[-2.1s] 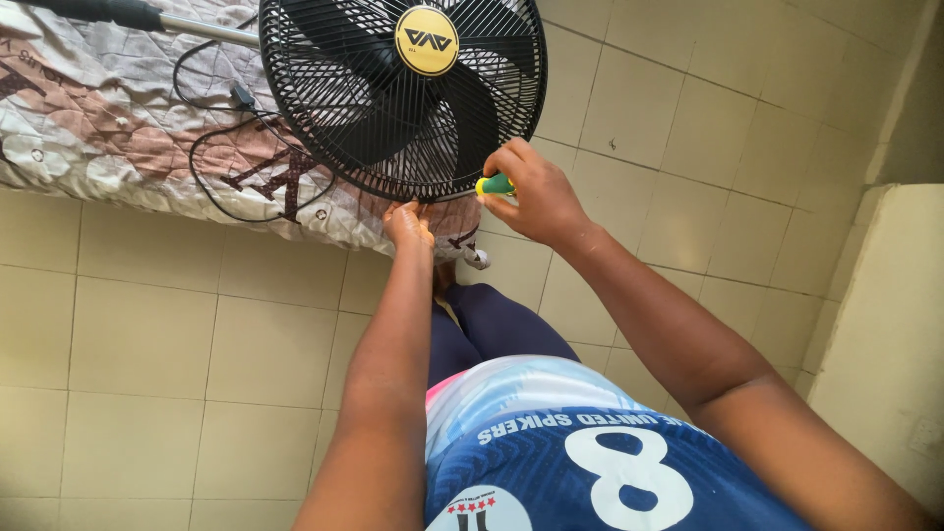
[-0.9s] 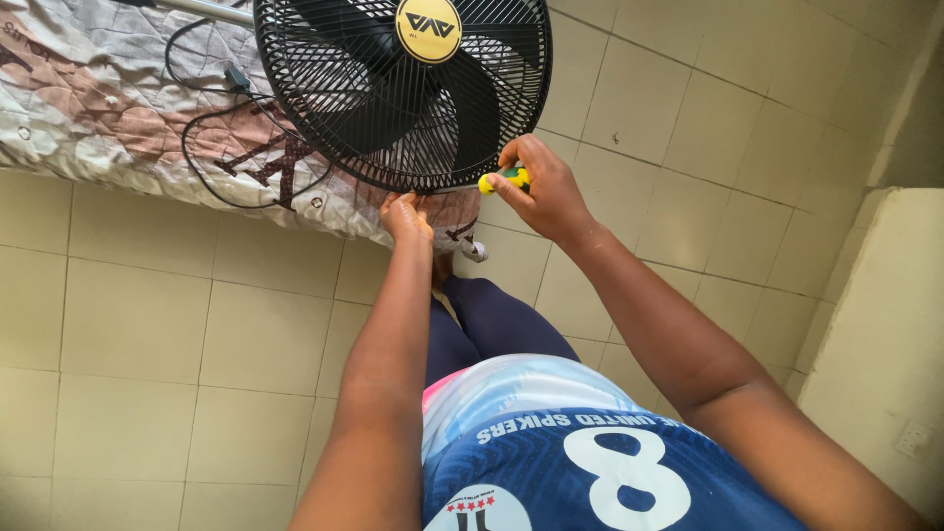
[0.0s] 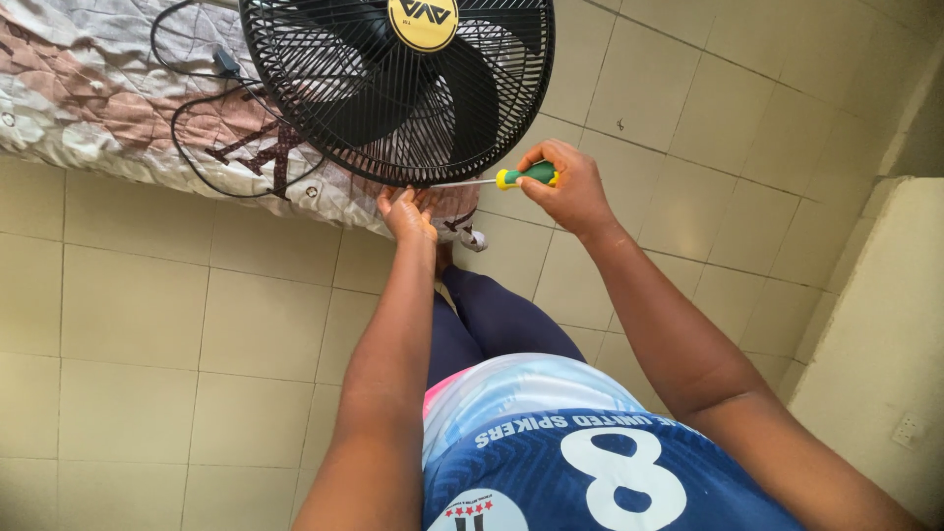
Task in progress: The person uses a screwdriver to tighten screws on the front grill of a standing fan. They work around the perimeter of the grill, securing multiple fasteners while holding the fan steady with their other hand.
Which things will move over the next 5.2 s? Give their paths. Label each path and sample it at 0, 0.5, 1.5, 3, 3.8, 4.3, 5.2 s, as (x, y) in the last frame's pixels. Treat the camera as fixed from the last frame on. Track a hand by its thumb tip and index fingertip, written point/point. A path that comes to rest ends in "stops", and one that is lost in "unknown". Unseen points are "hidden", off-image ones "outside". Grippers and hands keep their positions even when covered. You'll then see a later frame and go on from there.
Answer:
green and yellow screwdriver: (503, 178) (524, 165) (450, 110) (452, 117) (473, 90) (460, 44) (424, 12)
left hand: (411, 193)/(394, 185) (424, 193)/(412, 190) (433, 184)/(423, 187) (438, 198)/(444, 201) (367, 192)/(372, 194) (233, 2)/(229, 10) (246, 32)/(219, 5)
right hand: (522, 181)/(527, 170) (559, 162)/(563, 156) (491, 112)/(488, 110) (489, 116)/(488, 113) (512, 98)/(509, 95) (502, 61)/(496, 57) (468, 22)/(463, 24)

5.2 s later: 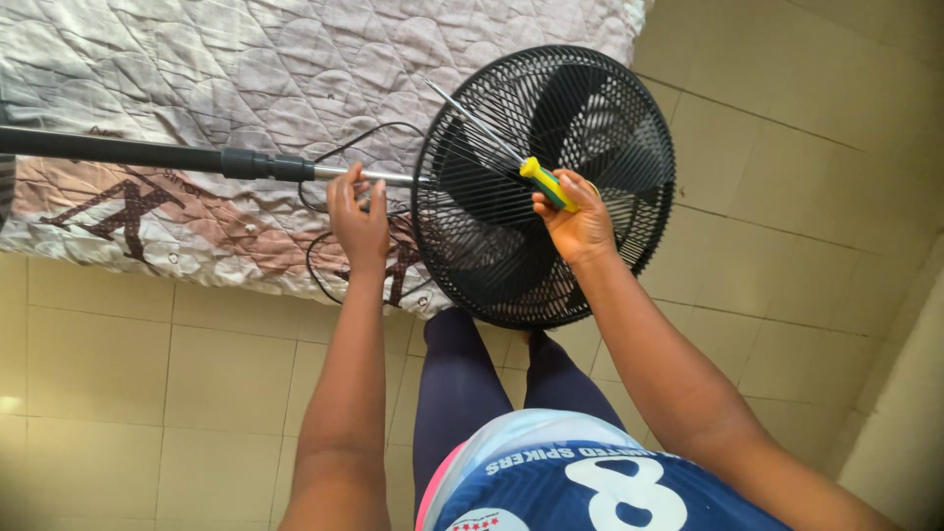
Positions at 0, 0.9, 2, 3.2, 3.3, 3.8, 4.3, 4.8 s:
green and yellow screwdriver: (528, 167) (643, 292) (663, 271) (643, 282) (643, 272) (643, 280) (621, 303) (621, 303)
left hand: (381, 187)/(362, 168) (504, 288)/(497, 285) (523, 278)/(512, 275) (523, 285)/(512, 273) (523, 283)/(514, 272) (521, 277)/(506, 270) (532, 267)/(516, 259) (538, 266)/(515, 262)
right hand: (567, 177)/(559, 174) (676, 286)/(673, 281) (683, 275)/(683, 272) (637, 294)/(647, 277) (637, 276)/(649, 263) (640, 282)/(644, 264) (628, 305)/(620, 295) (631, 305)/(624, 295)

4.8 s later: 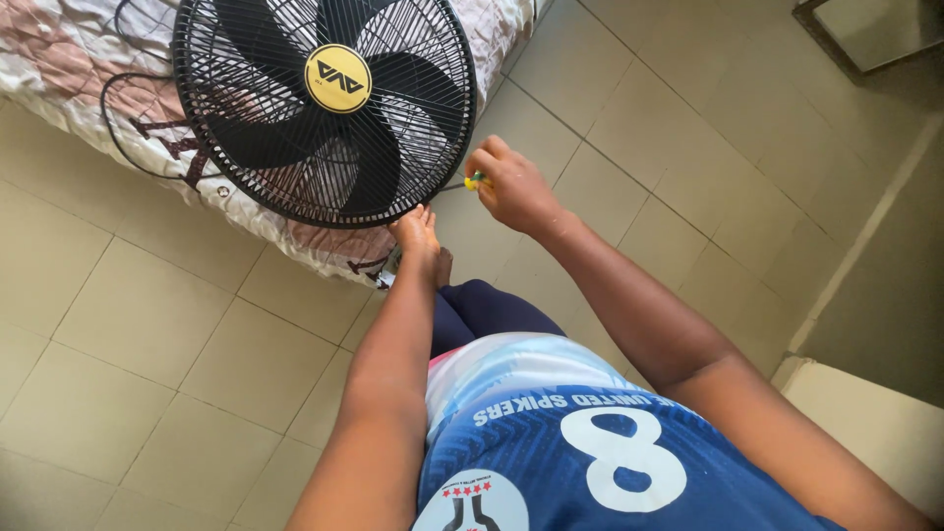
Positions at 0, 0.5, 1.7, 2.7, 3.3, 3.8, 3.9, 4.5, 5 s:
green and yellow screwdriver: (470, 183) (473, 180) (479, 180) (482, 183) (481, 177) (480, 178) (482, 179) (489, 177) (498, 181)
right hand: (481, 190)/(474, 171) (474, 177)/(486, 164) (484, 183)/(484, 163) (481, 191)/(492, 164) (481, 182)/(491, 160) (488, 190)/(490, 168) (485, 181)/(490, 168) (499, 184)/(498, 165) (526, 190)/(515, 188)

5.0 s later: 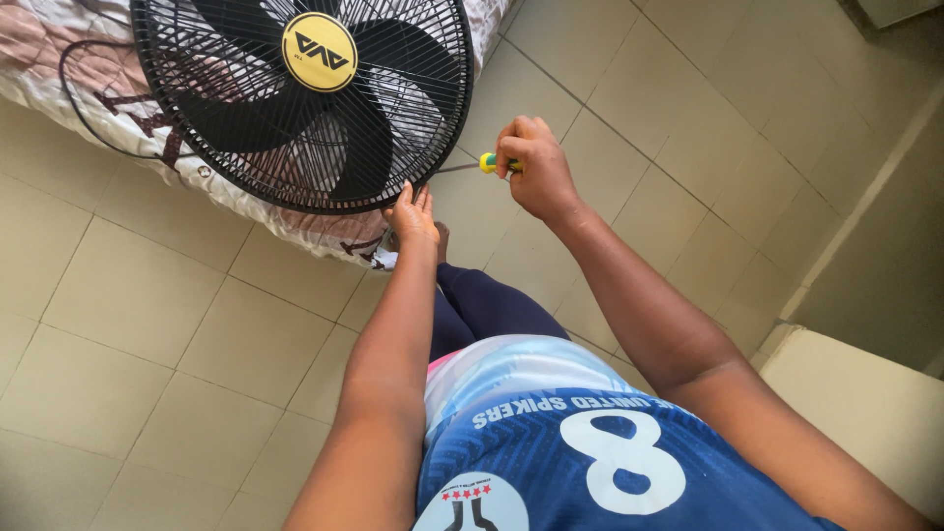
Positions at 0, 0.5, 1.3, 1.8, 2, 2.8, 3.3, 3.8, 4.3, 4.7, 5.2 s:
green and yellow screwdriver: (487, 162) (494, 170) (524, 179) (468, 165) (433, 158) (289, 27) (309, 23) (487, 136) (562, 170) (557, 172) (542, 158)
left hand: (406, 184)/(391, 194) (412, 197)/(405, 199) (419, 195)/(426, 195) (425, 211)/(433, 213) (392, 217)/(399, 220) (210, 15)/(216, 22) (212, 22)/(211, 2) (275, 107)/(278, 86) (450, 200)/(441, 160) (443, 183)/(433, 136) (446, 196)/(432, 148)
right hand: (517, 171)/(505, 171) (528, 184)/(518, 179) (560, 199)/(564, 185) (508, 189)/(517, 166) (475, 184)/(480, 158) (334, 76)/(326, 59) (348, 67)/(343, 52) (522, 176)/(510, 157) (597, 191)/(593, 180) (586, 189)/(586, 181) (568, 174)/(570, 167)

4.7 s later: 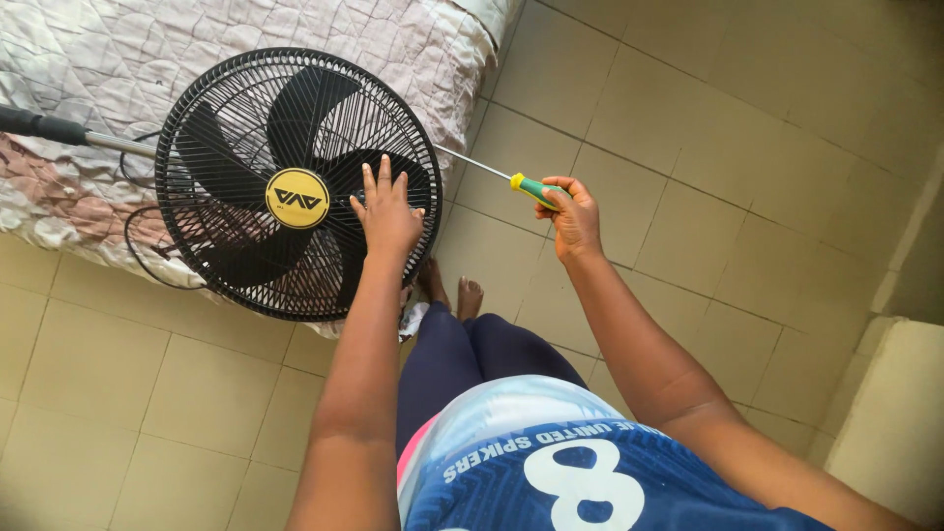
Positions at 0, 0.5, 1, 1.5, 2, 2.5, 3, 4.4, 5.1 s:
green and yellow screwdriver: (516, 181) (503, 172) (473, 149) (445, 124) (451, 120) (452, 121) (457, 112) (456, 114) (447, 111)
left hand: (421, 215)/(404, 178) (428, 226)/(407, 188) (430, 228)/(409, 186) (430, 223)/(412, 187) (439, 221)/(416, 186) stops
right hand: (547, 191)/(547, 183) (529, 181)/(531, 175) (488, 153)/(490, 143) (441, 125)/(452, 96) (456, 133)/(454, 105) (456, 134)/(457, 102) (469, 111)/(459, 96) (464, 120)/(450, 100) (451, 116)/(451, 92)

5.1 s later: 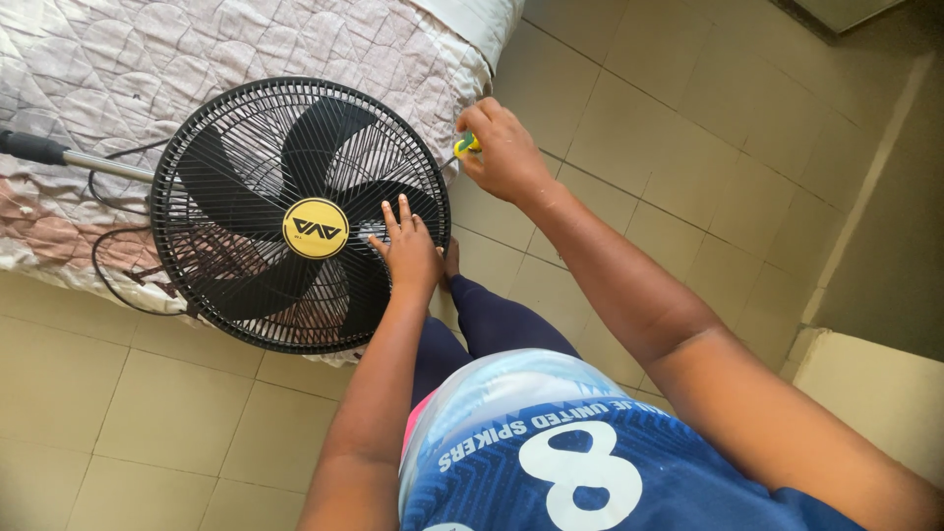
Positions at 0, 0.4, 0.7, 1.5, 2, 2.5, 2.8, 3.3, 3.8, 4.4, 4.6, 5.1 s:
green and yellow screwdriver: (460, 149) (469, 152) (466, 151) (473, 149) (482, 150) (491, 150) (491, 147) (521, 145) (511, 123) (497, 126) stops
left hand: (440, 251)/(412, 216) (441, 251)/(413, 215) (443, 252)/(413, 215) (444, 251)/(414, 214) (444, 247)/(415, 212) (447, 252)/(417, 213) (448, 252)/(419, 213) (459, 253)/(433, 225) (435, 217)/(401, 187) (448, 214)/(416, 181) (446, 214)/(415, 178) (442, 212)/(417, 173)
right hand: (463, 153)/(465, 131) (476, 157)/(471, 136) (481, 157)/(468, 138) (477, 144)/(478, 127) (496, 152)/(496, 137) (507, 151)/(505, 142) (505, 153)/(504, 143) (544, 142)/(557, 129) (542, 114)/(555, 100) (523, 118)/(533, 99) stops

